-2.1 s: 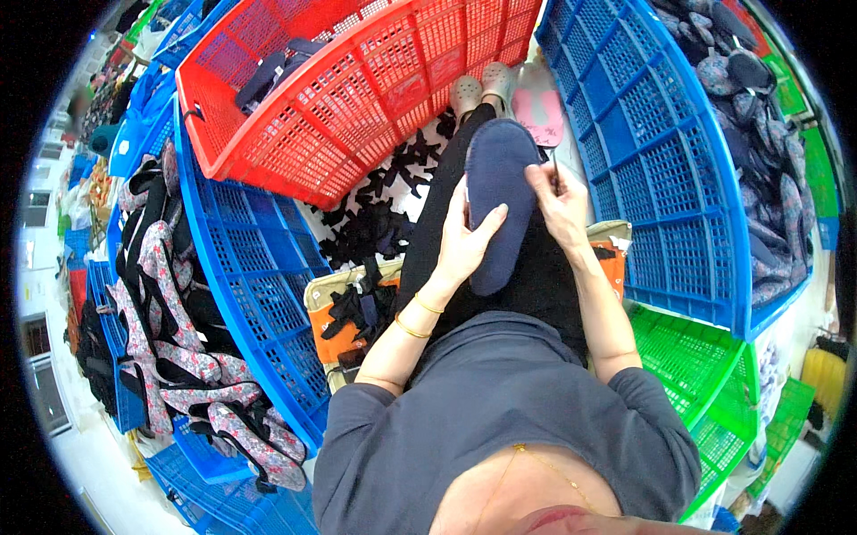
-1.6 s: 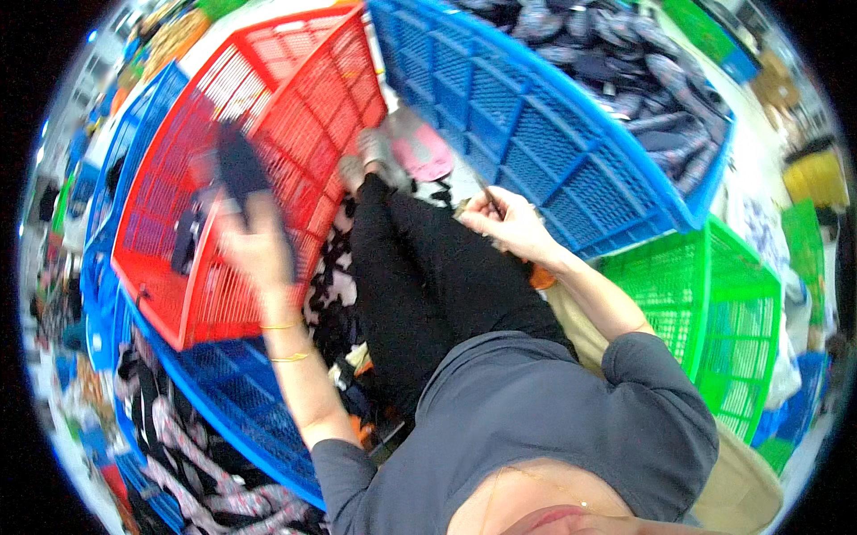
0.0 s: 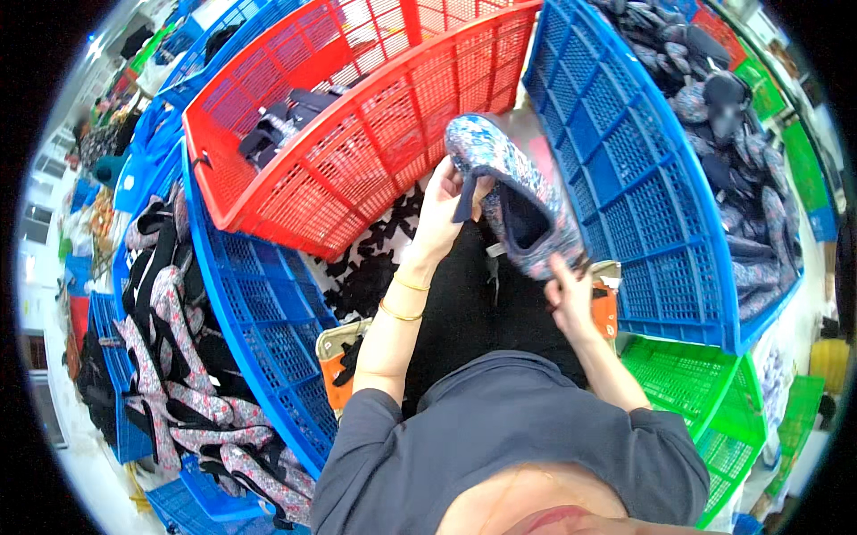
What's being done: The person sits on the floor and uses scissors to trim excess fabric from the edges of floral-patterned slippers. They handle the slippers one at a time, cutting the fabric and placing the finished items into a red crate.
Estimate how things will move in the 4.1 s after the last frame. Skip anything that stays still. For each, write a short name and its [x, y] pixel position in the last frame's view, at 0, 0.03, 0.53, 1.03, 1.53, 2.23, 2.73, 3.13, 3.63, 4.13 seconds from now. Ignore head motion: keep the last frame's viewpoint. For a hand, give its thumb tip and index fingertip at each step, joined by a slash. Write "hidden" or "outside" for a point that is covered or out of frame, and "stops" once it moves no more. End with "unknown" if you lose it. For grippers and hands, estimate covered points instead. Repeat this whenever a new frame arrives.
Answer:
floral slipper with navy sole: [516, 198] [502, 205] [495, 286] stops
small black scissors: [578, 266] [561, 270] [540, 260] [530, 256] [536, 232] [508, 214] [509, 214] [511, 210] [527, 211] [512, 221]
left hand: [490, 186]/[481, 161] [485, 188]/[476, 165] [489, 259]/[480, 235] [495, 239]/[490, 228] [490, 226]/[486, 218] [490, 221]/[489, 212] [494, 222]/[496, 212] [466, 202]/[465, 192] [496, 240]/[489, 238] [490, 230]/[486, 230]
right hand: [556, 254]/[563, 258] [540, 265]/[547, 268] [518, 269]/[521, 256] [513, 264]/[515, 255] [525, 248]/[528, 231] [502, 232]/[507, 222] [502, 234]/[503, 221] [509, 222]/[512, 214] [523, 222]/[520, 213] [510, 235]/[514, 219]

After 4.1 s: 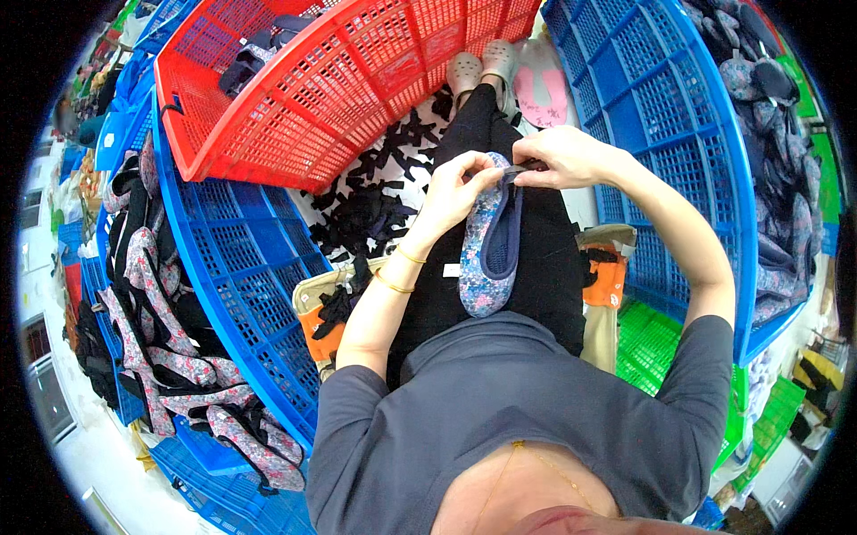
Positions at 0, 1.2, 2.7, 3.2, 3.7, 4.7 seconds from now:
floral slipper with navy sole: [490, 241] [487, 222] [523, 237] [524, 234] [555, 176] [480, 233]
small black scissors: [525, 167] [539, 182] [531, 219] [532, 204] [531, 212] [529, 225]
left hand: [497, 174]/[493, 173] [521, 239]/[506, 211] [511, 231]/[524, 215] [514, 229]/[528, 213] [541, 267]/[549, 254] [468, 213]/[471, 194]
right hand: [521, 184]/[528, 166] [514, 195]/[520, 189] [539, 237]/[533, 208] [550, 206]/[550, 186] [581, 189]/[529, 179] [519, 232]/[525, 207]

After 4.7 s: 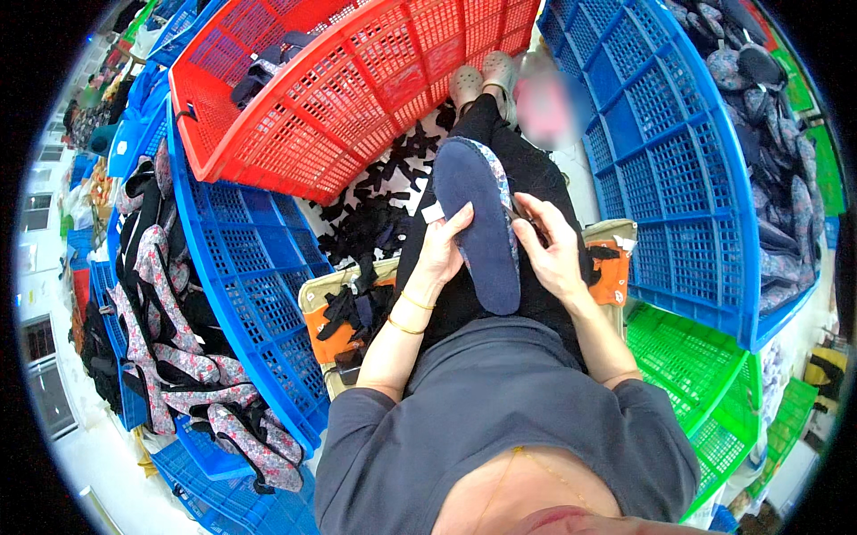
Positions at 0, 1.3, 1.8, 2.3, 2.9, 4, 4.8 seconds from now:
floral slipper with navy sole: [479, 222] [519, 222] outside hidden hidden hidden hidden
floral slipper with navy lining: hidden hidden hidden [742, 78] [575, 35] [486, 202] [496, 231]
small black scissors: [528, 217] hidden hidden hidden [645, 133] [547, 200] [536, 218]
left hand: [468, 208]/[472, 191] [518, 207]/[500, 180] [546, 263]/[574, 247] [507, 336]/[546, 363] [475, 421]/[494, 432] [470, 211]/[481, 195] [469, 182]/[471, 170]
right hand: [518, 224]/[523, 199] [560, 178]/[567, 159] [733, 38]/[739, 45] [767, 70]/[775, 87] [636, 110]/[618, 102] [521, 206]/[520, 189] [514, 222]/[525, 198]

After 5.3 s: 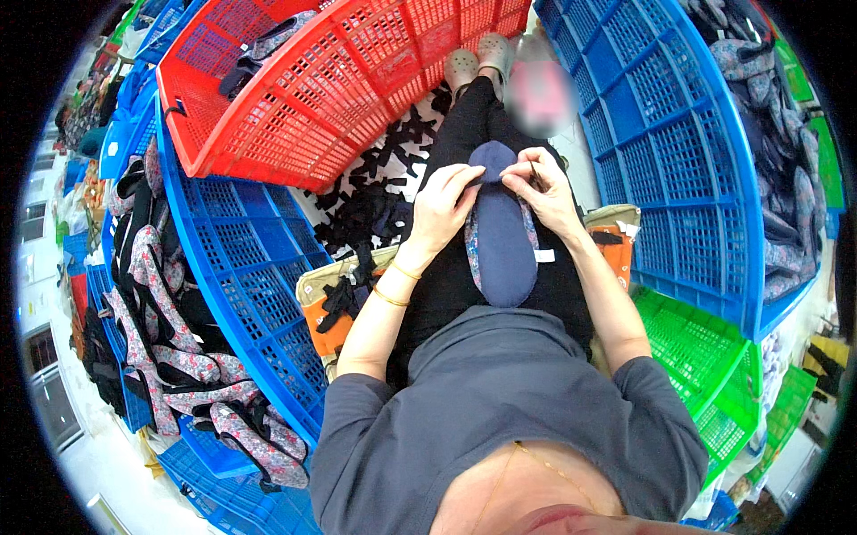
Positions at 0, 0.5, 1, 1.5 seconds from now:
small black scissors: [537, 177] [558, 146] [537, 180] [508, 186]
left hand: [475, 188]/[479, 169] [481, 186]/[487, 163] [498, 187]/[498, 180] [497, 200]/[494, 193]
right hand: [506, 181]/[506, 173] [526, 145]/[524, 148] [520, 185]/[525, 170] [523, 196]/[520, 178]

